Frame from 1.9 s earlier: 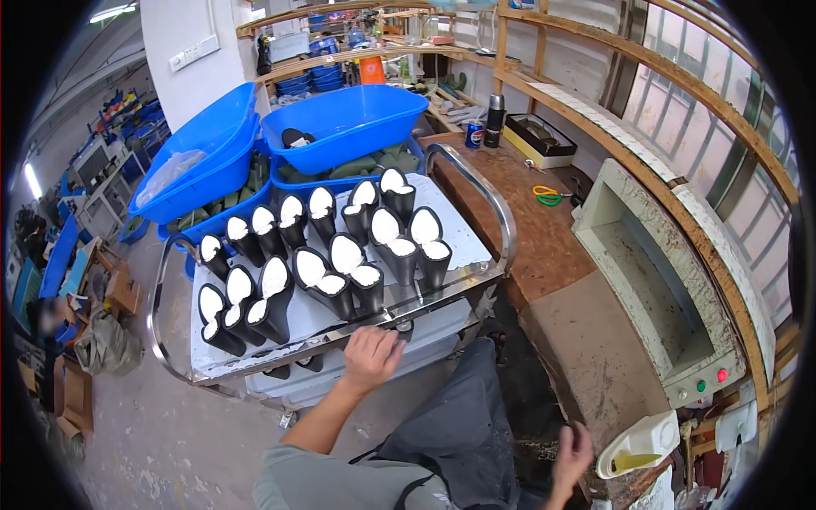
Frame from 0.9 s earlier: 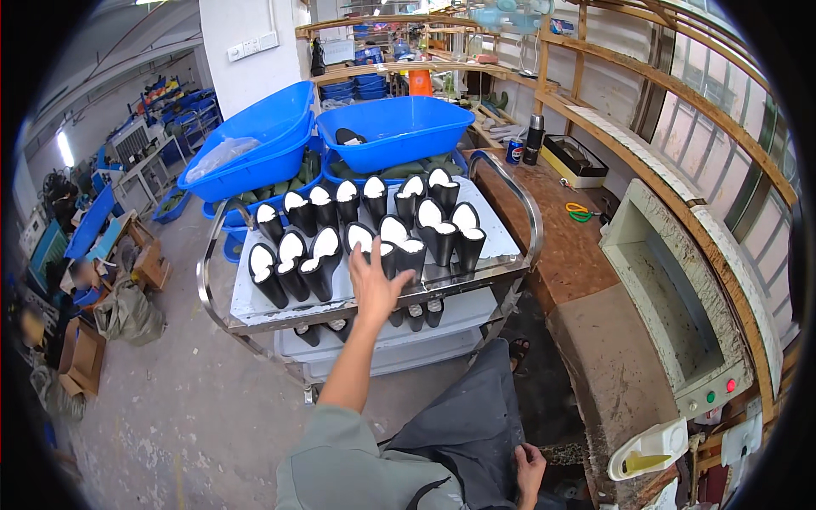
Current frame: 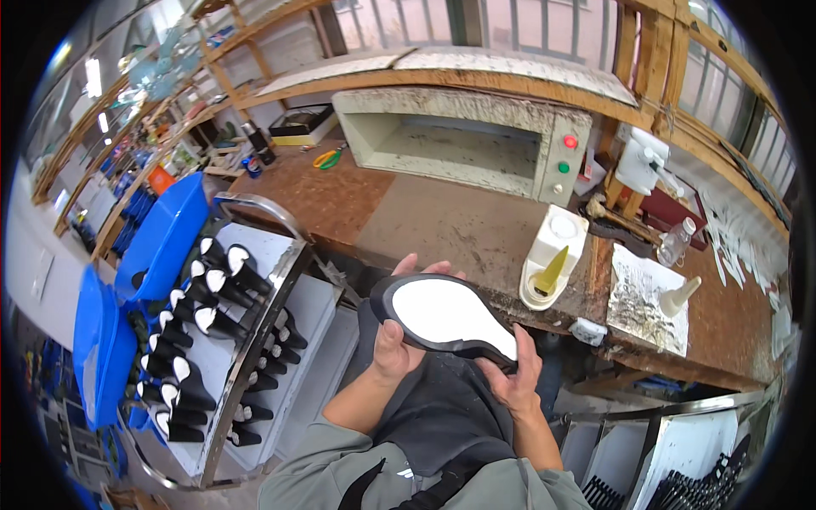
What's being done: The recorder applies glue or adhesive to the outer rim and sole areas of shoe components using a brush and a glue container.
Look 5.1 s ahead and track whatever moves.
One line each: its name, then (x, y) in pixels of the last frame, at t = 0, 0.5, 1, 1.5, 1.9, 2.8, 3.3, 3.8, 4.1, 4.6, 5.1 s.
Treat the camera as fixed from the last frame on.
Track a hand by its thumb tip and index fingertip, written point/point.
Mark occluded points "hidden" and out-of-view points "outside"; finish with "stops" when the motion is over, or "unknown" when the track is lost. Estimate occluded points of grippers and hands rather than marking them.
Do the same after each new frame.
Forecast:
black wedge shoe sole with white insole: (446, 319) (463, 286) (473, 303) (467, 272) (473, 295) (486, 271) (485, 269) (486, 275) (489, 271) (520, 217) (489, 225)
yellow glue brush: (551, 272) (551, 272) (553, 270) (543, 306) (558, 314) (573, 249) (597, 276) (582, 277) (567, 255) (583, 281) (576, 290)
left hand: (386, 326)/(420, 253) (451, 352)/(469, 289) (469, 319)/(457, 295) (474, 302)/(473, 282) (466, 327)/(463, 301) (479, 323)/(475, 304) (477, 327)/(469, 302) (469, 330)/(463, 300) (472, 328)/(466, 306) (488, 316)/(486, 280) (459, 307)/(452, 277)
right hand: (477, 361)/(514, 325) (487, 357)/(512, 319) (558, 274)/(574, 264) (550, 332)/(546, 311) (558, 339)/(558, 321) (577, 267)/(574, 254) (606, 276)/(603, 274) (587, 300)/(592, 286) (572, 279)/(576, 264) (601, 296)/(595, 284) (589, 298)/(581, 294)

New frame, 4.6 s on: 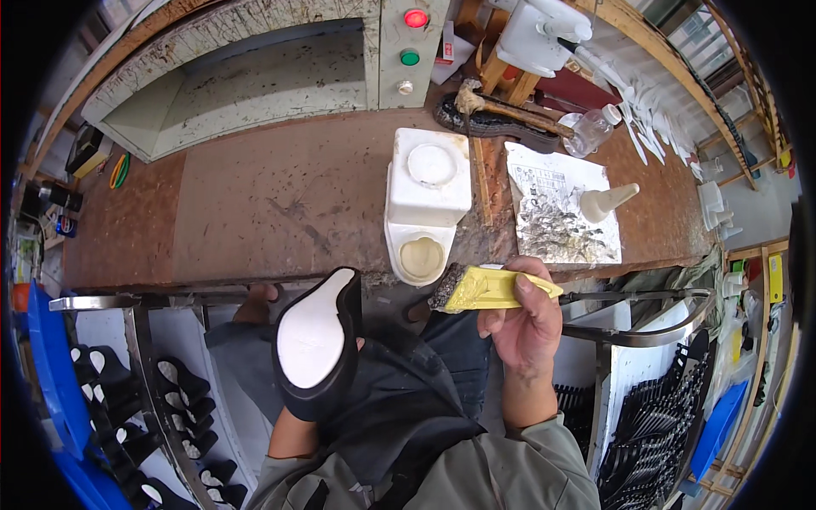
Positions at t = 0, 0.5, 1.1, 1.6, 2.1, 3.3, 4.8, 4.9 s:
black wedge shoe sole with white insole: (318, 344) (256, 365) (239, 232) (701, 290) hidden hidden hidden hidden
yellow glue brush: (492, 288) (482, 293) (526, 297) (681, 308) (759, 365) (707, 408) (697, 303) (693, 299)
metal trolley with studded black straps: (637, 395) (637, 395) (637, 395) (637, 395) (637, 395) outside (645, 467) (645, 467)
left hand: (355, 338)/(328, 299) (314, 336)/(284, 294) (270, 197)/(249, 164) (585, 347)/(589, 320) (690, 374)/(684, 363) (579, 464)/(572, 461) (662, 294)/(658, 299) (667, 293)/(663, 298)
right hand: (523, 285)/(508, 261) (503, 285)/(486, 275) (546, 286)/(535, 277) (683, 325)/(683, 300) (759, 376)/(757, 354) (705, 427)/(704, 415) (699, 307)/(695, 310) (696, 306)/(691, 309)

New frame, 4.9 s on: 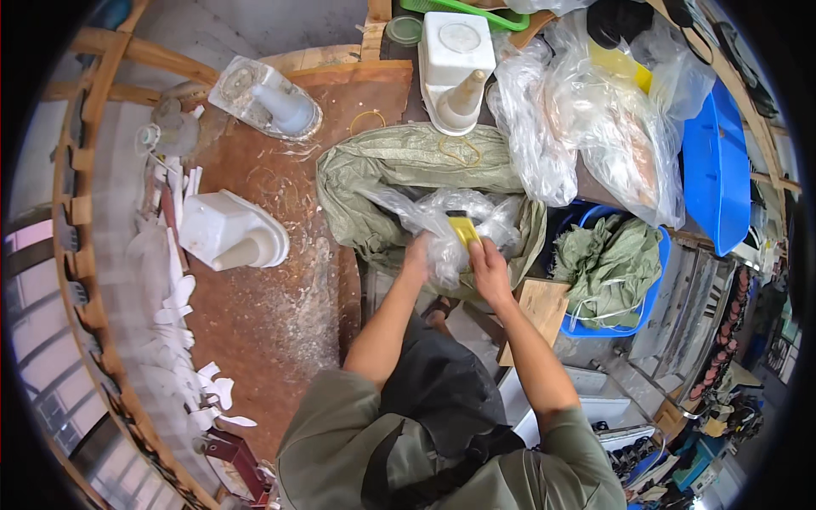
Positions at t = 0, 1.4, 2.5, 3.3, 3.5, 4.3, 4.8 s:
yellow glue brush: (464, 232) hidden (510, 248) (457, 282) (468, 285) (465, 319) (484, 400)
crumpled clear plastic bag: (437, 232) (458, 243) (445, 236) (441, 236) (433, 237) (450, 235) (431, 199)
left hand: (433, 233)/(441, 232) (453, 238)/(470, 232) (441, 205)/(463, 205) (459, 235)/(471, 236) (440, 245)/(462, 232) (458, 270)/(464, 254) (445, 224)/(430, 215)
right hand: (478, 248)/(477, 260) (461, 280)/(454, 284) (510, 270)/(501, 288) (460, 275)/(460, 292) (476, 273)/(472, 294) (470, 305)/(466, 327) (497, 423)/(483, 435)

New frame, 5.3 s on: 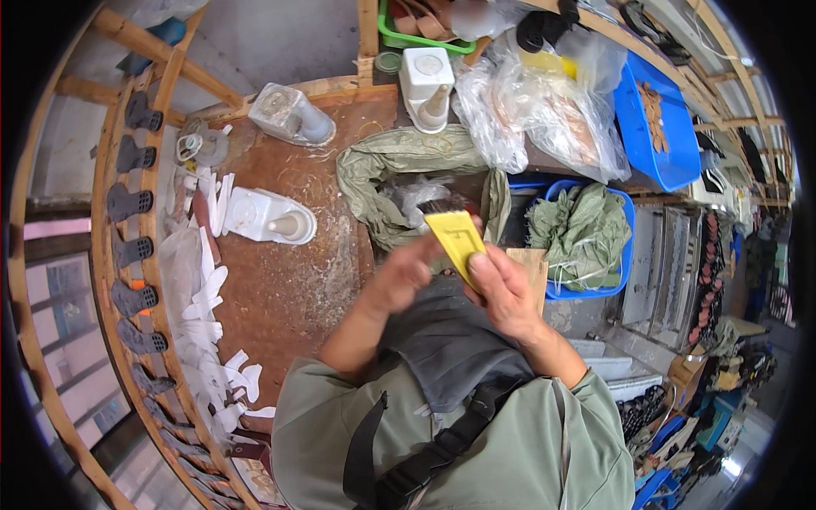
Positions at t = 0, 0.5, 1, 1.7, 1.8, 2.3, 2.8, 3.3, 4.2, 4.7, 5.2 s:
yellow glue brush: (458, 241) (438, 225) (454, 244) (343, 348) (359, 377) (353, 468) (378, 503) (407, 492) outside outside outside
left hand: (428, 241)/(452, 216) (452, 248)/(440, 237) (470, 258)/(454, 249) (374, 361)/(379, 344) (354, 396)/(367, 366) (368, 476)/(355, 472) (391, 502)/(380, 502) (425, 487)/(417, 487) outside outside outside
right hand: (472, 261)/(463, 281) (431, 236)/(446, 226) (458, 236)/(468, 236) (444, 337)/(441, 322) (414, 325)/(400, 312) (365, 463)/(354, 451) outside/(368, 503) (404, 504)/(406, 491) outside outside outside

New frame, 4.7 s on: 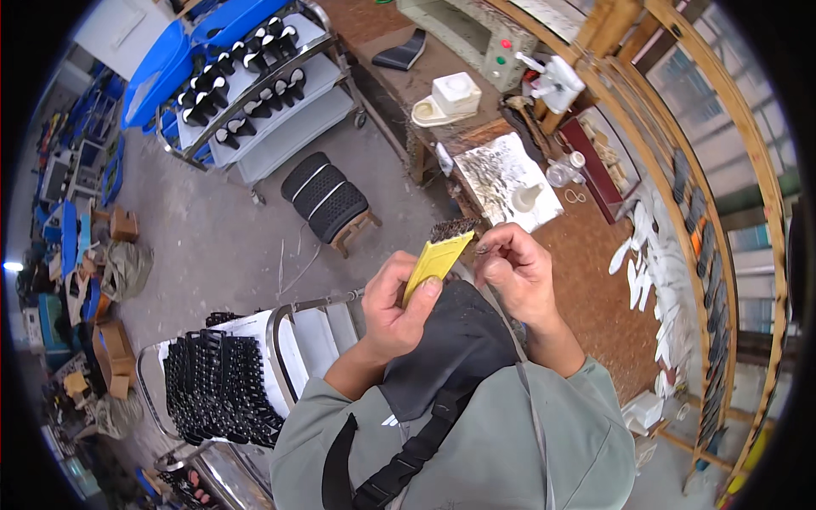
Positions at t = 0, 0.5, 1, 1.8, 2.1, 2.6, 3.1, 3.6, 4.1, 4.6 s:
yellow glue brush: (437, 259) (414, 108) (434, 56) (414, 27) (396, 74) (358, 104) (348, 132) (359, 129) (391, 123) (436, 162)
left hand: (431, 280)/(430, 276) (408, 133)/(406, 113) (424, 65)/(426, 61) (398, 26)/(403, 29) (385, 73)/(390, 75) (349, 108)/(357, 106) (341, 132)/(346, 131) (347, 127)/(353, 126) (367, 84)/(376, 77) (438, 103)/(483, 100)
right hand: (479, 261)/(476, 242) (443, 99)/(446, 78) (578, 82)/(568, 90) (479, 170)/(468, 173) (461, 246)/(463, 252) (436, 264)/(445, 268) (431, 242)/(438, 245) (369, 136)/(376, 129) (387, 119)/(395, 118) (439, 160)/(444, 160)

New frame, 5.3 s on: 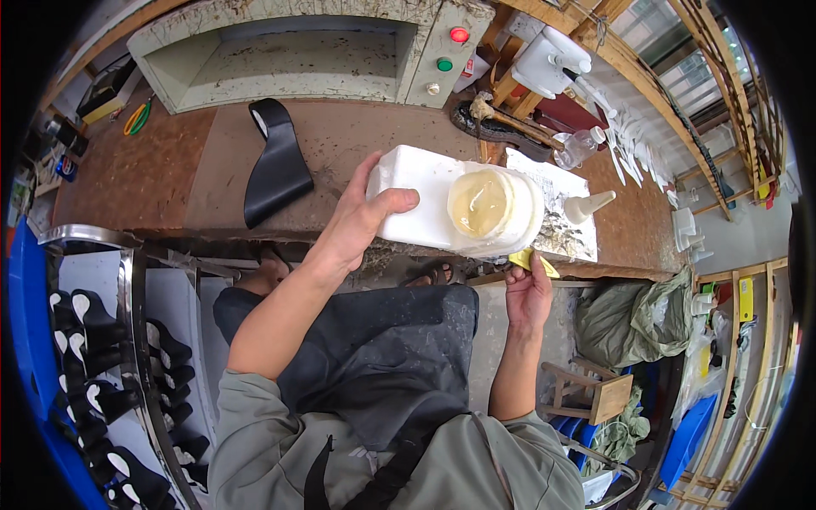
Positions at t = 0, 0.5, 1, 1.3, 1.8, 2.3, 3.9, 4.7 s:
black wedge shoe sole with white insole: (277, 166) (277, 166) (277, 166) (277, 166) (281, 165) (302, 169) (341, 277) (333, 274)
yellow glue brush: (533, 263) (545, 275) (549, 280) (522, 269) (479, 224) (454, 221) (473, 231) (452, 201)
white plastic glue container: (453, 204) (461, 227) (427, 182) (441, 183) (447, 173) stops
left hand: (413, 194)/(383, 158) (419, 223)/(390, 179) (414, 154)/(413, 114) (437, 176)/(470, 132) (268, 149)/(236, 147) (304, 178)/(278, 164) (342, 265)/(334, 236) (362, 307)/(346, 271)
right hand: (538, 256)/(531, 249) (538, 263)/(529, 258) (559, 281)/(551, 270) (527, 269)/(522, 258) (476, 224)/(477, 214) (455, 225)/(458, 215) (470, 229)/(467, 220) (445, 207)/(459, 198)

